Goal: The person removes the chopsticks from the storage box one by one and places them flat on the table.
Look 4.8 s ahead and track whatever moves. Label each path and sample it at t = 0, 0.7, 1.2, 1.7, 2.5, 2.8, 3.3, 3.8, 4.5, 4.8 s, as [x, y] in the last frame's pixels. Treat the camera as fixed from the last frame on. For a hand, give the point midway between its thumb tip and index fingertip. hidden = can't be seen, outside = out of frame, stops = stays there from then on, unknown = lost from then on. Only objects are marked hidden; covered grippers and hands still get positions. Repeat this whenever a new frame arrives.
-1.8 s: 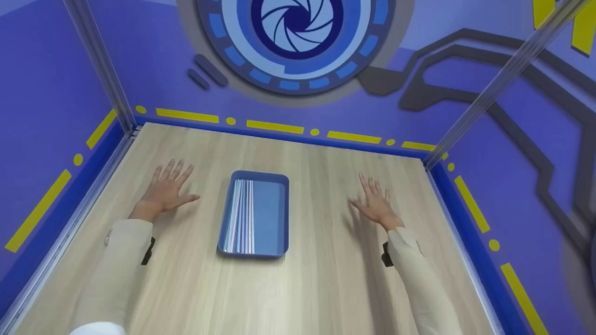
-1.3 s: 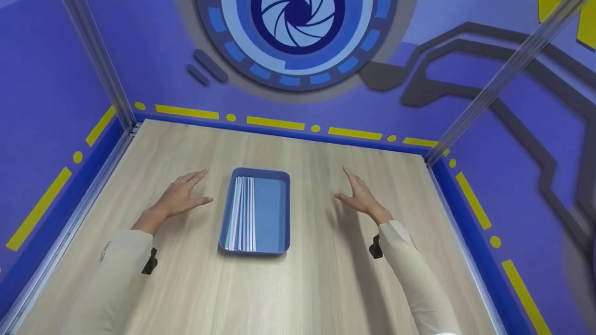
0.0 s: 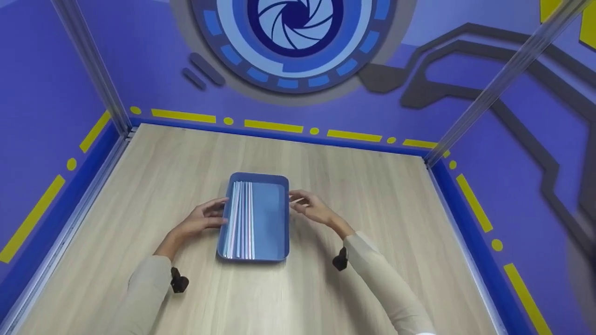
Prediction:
pale green chopstick: [252, 221] [252, 221] [252, 221] [253, 220] [259, 219] [261, 217] [263, 212] [277, 211] [303, 211] [300, 218]
right hand: [293, 203] [259, 212] [256, 213] [257, 214] [261, 213] [261, 212] [265, 207] [279, 204] [306, 206] [305, 212]

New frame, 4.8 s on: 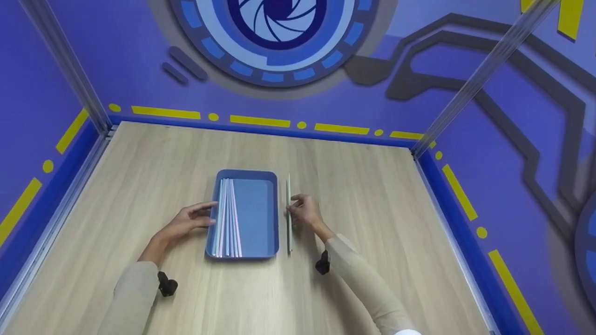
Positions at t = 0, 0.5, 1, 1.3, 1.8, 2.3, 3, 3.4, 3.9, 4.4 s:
right hand: [293, 207] [291, 212] [290, 213] [290, 213] [291, 209] [289, 200] [272, 198] [259, 205] [246, 217] [242, 219]

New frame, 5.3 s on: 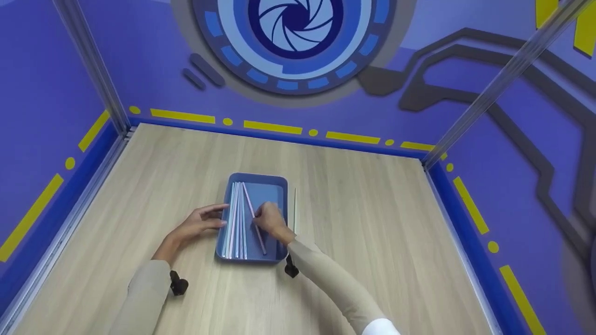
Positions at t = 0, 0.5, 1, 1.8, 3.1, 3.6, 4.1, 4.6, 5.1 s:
pink chopstick: [254, 219] [258, 217] [259, 217] [260, 211] [285, 209] [298, 209] [306, 216] [307, 224] [306, 224]
right hand: [260, 223] [263, 221] [263, 221] [264, 215] [286, 211] [301, 212] [309, 220] [310, 226] [308, 227]

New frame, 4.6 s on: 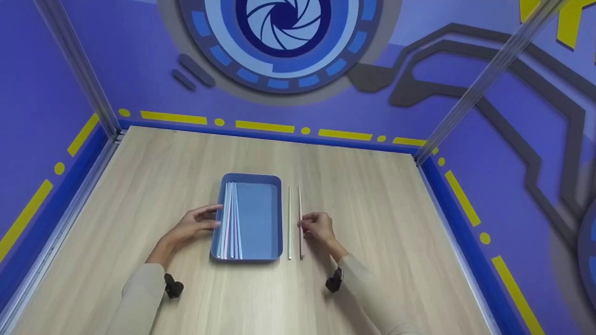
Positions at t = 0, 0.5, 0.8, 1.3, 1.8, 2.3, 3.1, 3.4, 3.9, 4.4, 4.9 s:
light blue chopstick: [238, 221] [238, 221] [238, 221] [238, 221] [238, 221] [238, 221] [238, 221] [239, 220] [249, 219] [253, 219] [254, 216]
right hand: [304, 224] [303, 225] [303, 224] [299, 213] [278, 206] [258, 215] [243, 225] [244, 225] [256, 226] [257, 223] [257, 220]

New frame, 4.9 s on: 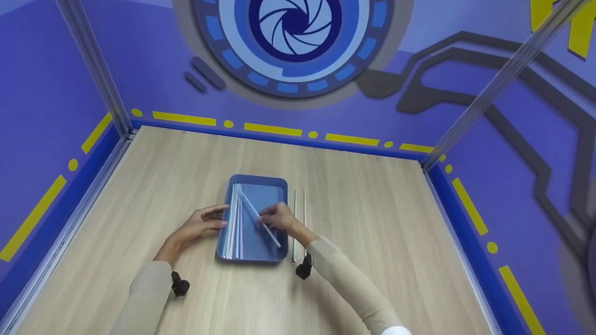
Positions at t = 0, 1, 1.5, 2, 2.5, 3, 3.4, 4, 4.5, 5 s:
light blue chopstick: [260, 218] [281, 210] [294, 210] [311, 213] [316, 223] stops
right hand: [263, 222] [283, 214] [295, 212] [313, 216] [317, 225] [316, 229] [316, 228] [304, 215] [269, 215] [251, 225]

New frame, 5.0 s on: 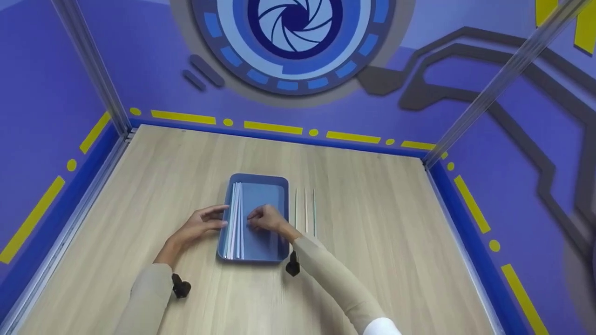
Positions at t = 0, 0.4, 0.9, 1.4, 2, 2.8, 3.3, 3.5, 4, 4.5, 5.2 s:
lavender chopstick: [242, 221] [242, 221] [246, 219] [247, 218] [251, 213] [267, 206] [284, 204] [293, 205] [315, 206] [328, 214] [325, 225]
right hand: [252, 225] [247, 227] [252, 225] [251, 226] [256, 223] [270, 209] [286, 207] [295, 208] [317, 210] [330, 219] [326, 231]

